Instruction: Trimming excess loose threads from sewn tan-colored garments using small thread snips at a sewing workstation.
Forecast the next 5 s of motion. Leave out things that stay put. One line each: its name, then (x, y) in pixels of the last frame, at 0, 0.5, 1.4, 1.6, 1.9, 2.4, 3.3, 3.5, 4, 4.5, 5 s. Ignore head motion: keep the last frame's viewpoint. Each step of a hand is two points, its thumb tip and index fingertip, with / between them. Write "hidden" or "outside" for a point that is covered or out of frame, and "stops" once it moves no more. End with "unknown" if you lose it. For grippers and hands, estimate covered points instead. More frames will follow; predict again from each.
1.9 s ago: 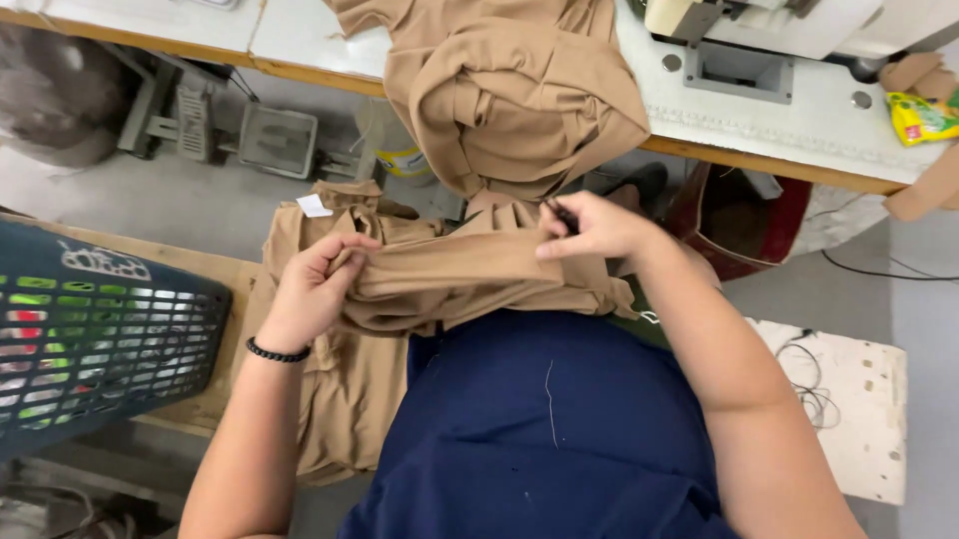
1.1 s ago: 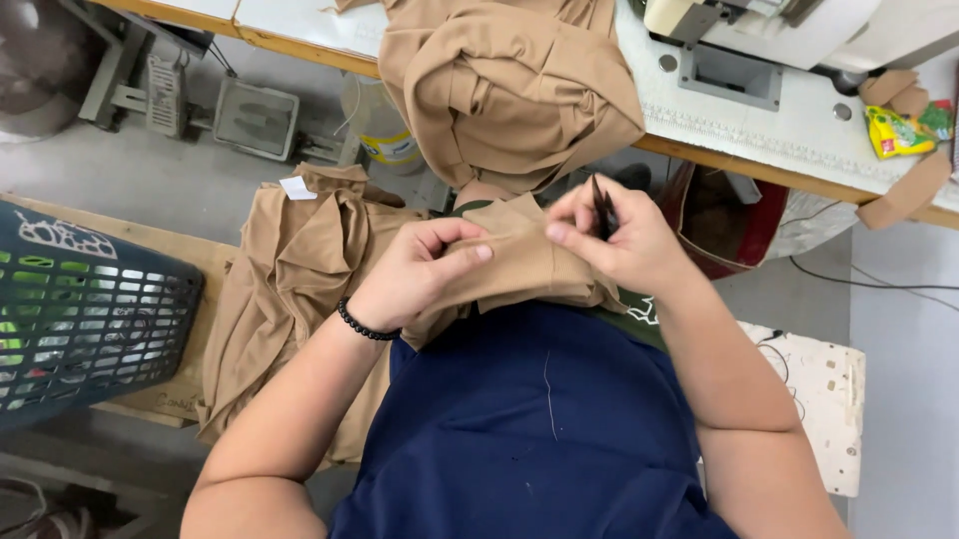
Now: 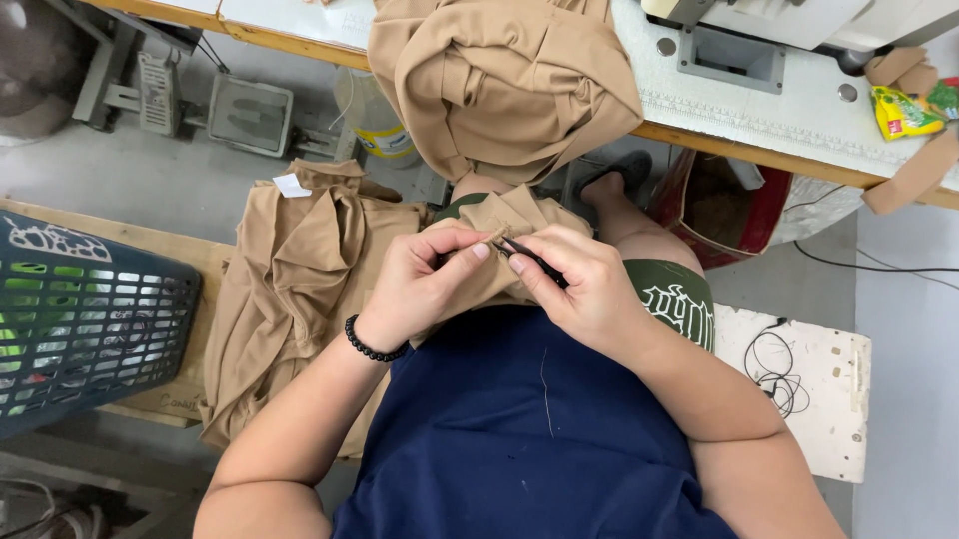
tan garment: (506, 249) (505, 245) (513, 245) (512, 245) (513, 244) (516, 238) (508, 256) (520, 255) (526, 262) stops
black thread snips: (535, 262) (534, 246) (549, 259) (546, 258) (549, 263) (534, 261) (561, 244) (536, 238) (526, 260) (522, 276) (521, 274)
left hand: (489, 248)/(499, 238) (495, 250)/(505, 248) (501, 241)/(509, 243) (500, 240)/(511, 239) (499, 242)/(509, 241) (500, 241)/(508, 242) (508, 278)/(519, 257) (501, 285)/(500, 279) (485, 287)/(495, 265) (487, 292)/(488, 290) (492, 309)/(464, 203)
right hand: (510, 256)/(504, 246) (525, 244)/(526, 265) (537, 256)/(522, 244) (538, 261)/(522, 242) (532, 263)/(517, 244) (532, 253)/(520, 263) (534, 253)/(536, 252) (523, 276)/(520, 277) (498, 290)/(494, 278) (491, 293)/(494, 292) (490, 279)/(503, 283)

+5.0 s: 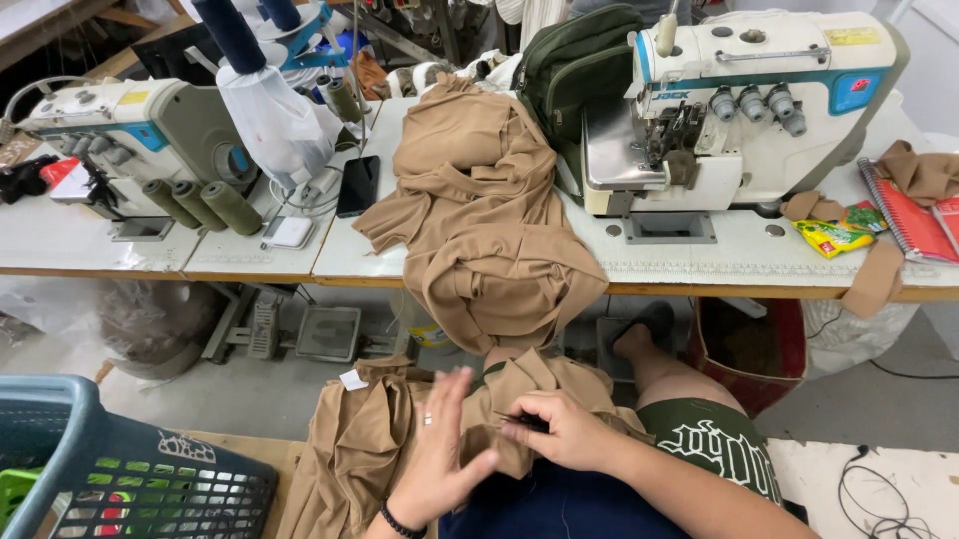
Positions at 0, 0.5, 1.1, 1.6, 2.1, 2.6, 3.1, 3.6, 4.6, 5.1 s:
tan garment: (532, 407) (527, 407) (526, 408) (519, 404) (511, 398) stops
black thread snips: (527, 422) (524, 408) (529, 409) (539, 397) (533, 409) (532, 421) stops
left hand: (500, 453)/(471, 371) (522, 518)/(500, 440) (537, 530)/(523, 433) (510, 425)/(508, 420) (502, 420)/(505, 413) (497, 414)/(505, 412) (494, 417)/(502, 415) (497, 417)/(504, 413) stops
right hand: (501, 430)/(515, 433) (502, 416)/(507, 421) (506, 415)/(511, 421) (515, 406)/(523, 402) (528, 404)/(516, 411) (519, 422)/(504, 405) stops

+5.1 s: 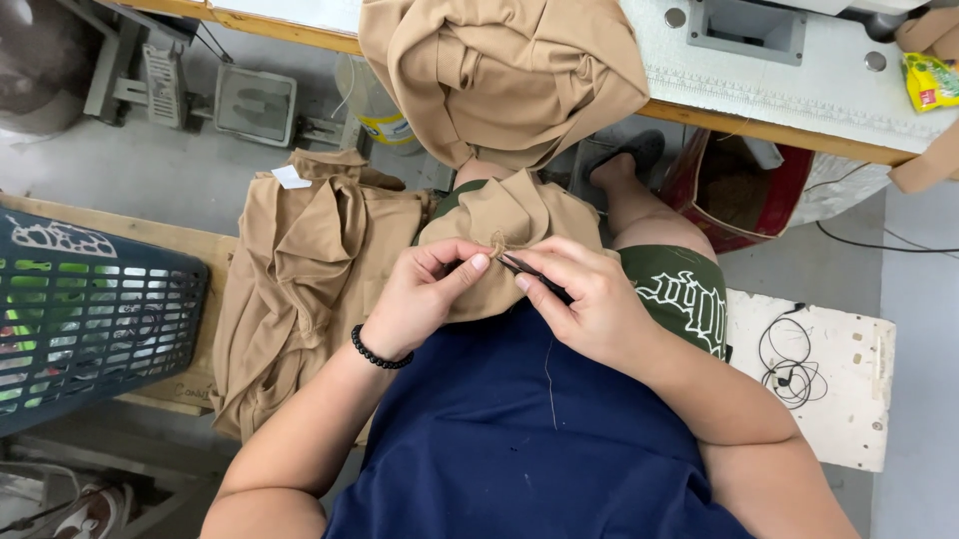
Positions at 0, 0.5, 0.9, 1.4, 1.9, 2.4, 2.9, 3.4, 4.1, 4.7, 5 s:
tan garment: (505, 240) (507, 236) (508, 233) (505, 234) (506, 233) (505, 232) (505, 243) (522, 248) (512, 250) (503, 252) (516, 248)
black thread snips: (536, 275) (536, 269) (553, 245) (545, 254) (545, 245) (546, 242) (539, 249) (532, 283) (522, 265) (567, 240) (549, 259)
left hand: (488, 254)/(500, 258) (488, 252)/(500, 258) (495, 250)/(497, 251) (516, 276)/(511, 268) (509, 273)/(507, 265) (498, 266)/(508, 258) (515, 285)/(525, 268) (488, 280)/(488, 287) (468, 314)/(453, 326) (490, 314)/(471, 313) (511, 318)/(526, 294)
right hand: (518, 270)/(503, 254) (517, 261)/(505, 254) (544, 248)/(531, 259) (520, 264)/(535, 280) (525, 272)/(525, 276) (514, 260)/(515, 266) (515, 274)/(521, 270) (506, 285)/(508, 282) (519, 296)/(510, 304) (554, 272)/(555, 280) (526, 275)/(530, 280)

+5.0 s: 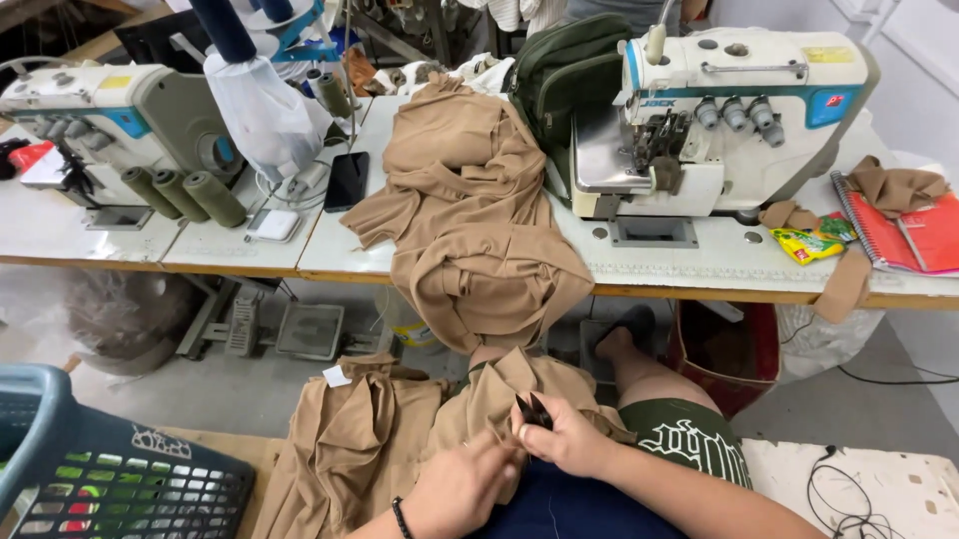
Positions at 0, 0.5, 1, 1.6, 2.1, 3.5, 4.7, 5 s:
tan garment: (506, 407) (508, 409) (502, 416) (493, 414) (477, 416) (475, 417) (487, 404) (490, 403)
black thread snips: (533, 413) (519, 435) (556, 401) (532, 401) (516, 401) (556, 390) (525, 437) (527, 436)
left hand: (511, 470)/(521, 448) (502, 471)/(495, 442) (503, 465)/(498, 465) (415, 453)/(421, 441) (455, 467)/(445, 418) (496, 445)/(503, 438) stops
right hand: (518, 430)/(521, 433) (498, 471)/(497, 452) (526, 417)/(524, 416) (683, 249)/(670, 237) (494, 436)/(517, 418) (515, 410)/(536, 409) (507, 434)/(496, 421) (507, 432)/(498, 425)

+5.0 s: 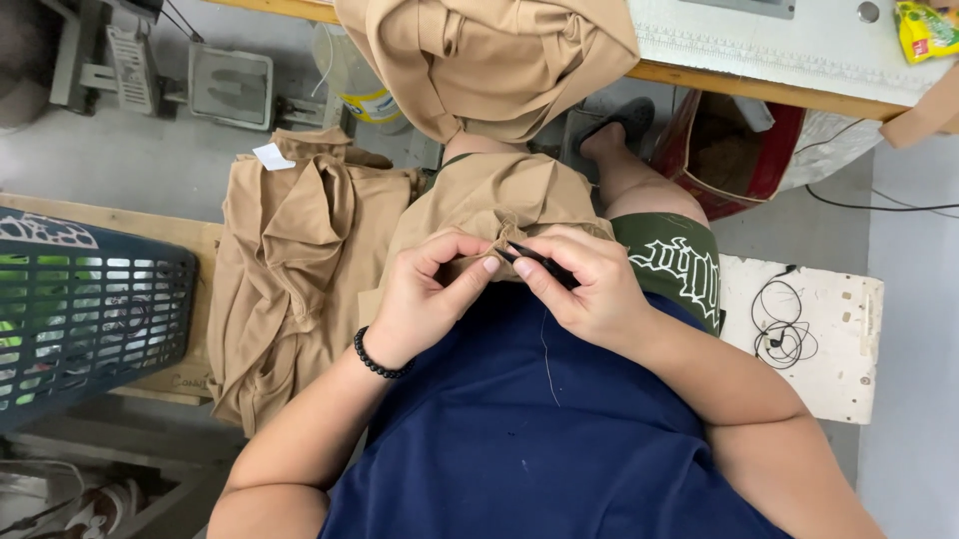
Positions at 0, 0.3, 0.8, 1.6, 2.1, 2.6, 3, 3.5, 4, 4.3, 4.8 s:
tan garment: (494, 216) (495, 216) (494, 214) (505, 217) (504, 217) (502, 217) (504, 216) (502, 215) (499, 212) (514, 218) (510, 223)
black thread snips: (544, 264) (545, 263) (550, 226) (554, 264) (553, 267) (553, 262) (557, 258) (553, 249) (546, 249) (536, 226) (537, 237)
left hand: (495, 261)/(498, 255) (494, 258)/(500, 256) (505, 258)/(507, 250) (492, 255)/(500, 255) (496, 252)/(504, 250) (497, 256)/(506, 256) (504, 255)/(500, 252) (512, 265)/(518, 260) (511, 265)/(515, 262) (475, 255)/(497, 249) (492, 265)/(487, 265)
right hand: (519, 257)/(506, 246) (520, 256)/(510, 249) (536, 205)/(532, 243) (536, 264)/(523, 249) (533, 263)/(519, 247) (531, 255)/(521, 251) (540, 259)/(529, 254) (525, 259)/(526, 254) (521, 253)/(535, 262) (523, 264)/(521, 267) (504, 256)/(508, 255)

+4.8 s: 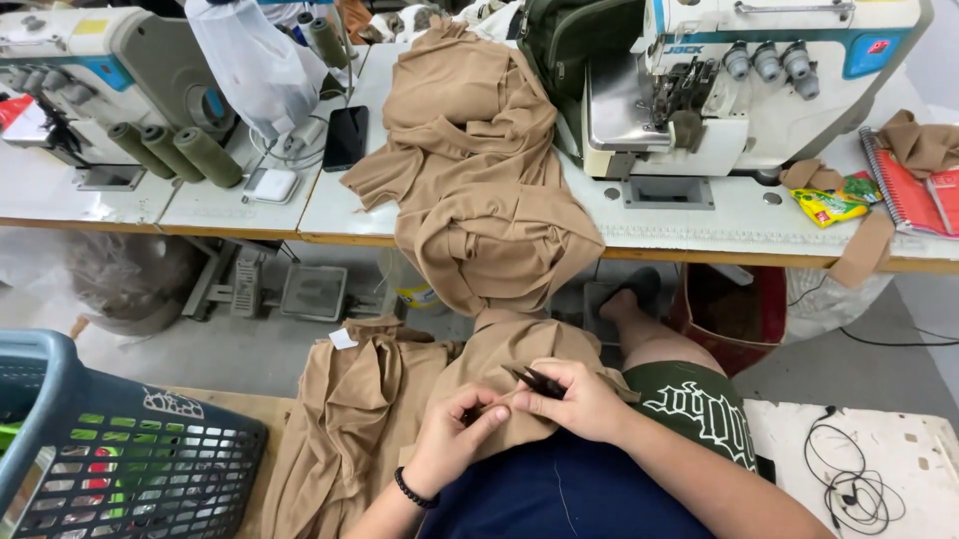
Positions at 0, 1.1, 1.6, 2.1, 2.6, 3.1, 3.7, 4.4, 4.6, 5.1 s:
tan garment: (517, 374) (509, 370) (508, 372) (507, 371) (506, 373) (508, 370) (513, 376) (511, 385) (503, 389) (521, 372)
black thread snips: (538, 383) (542, 399) (541, 401) (541, 401) (542, 384) (550, 398) (543, 382) (544, 384) (558, 365) (546, 390)
left hand: (506, 410)/(503, 411) (505, 396)/(510, 387) (507, 404)/(508, 397) (501, 397)/(511, 392) (512, 401)/(519, 400) (522, 404)/(518, 404) (510, 416)/(519, 413) (501, 455)/(515, 444) (481, 445)/(484, 435) (494, 406)/(494, 410)
right hand: (512, 399)/(518, 400) (529, 395)/(515, 385) (527, 400)/(513, 389) (526, 398)/(514, 389) (540, 373)/(537, 392) (533, 403)/(530, 395) (533, 415)/(535, 418) (537, 412)/(534, 411) (533, 378)/(537, 385) (516, 407)/(524, 406)

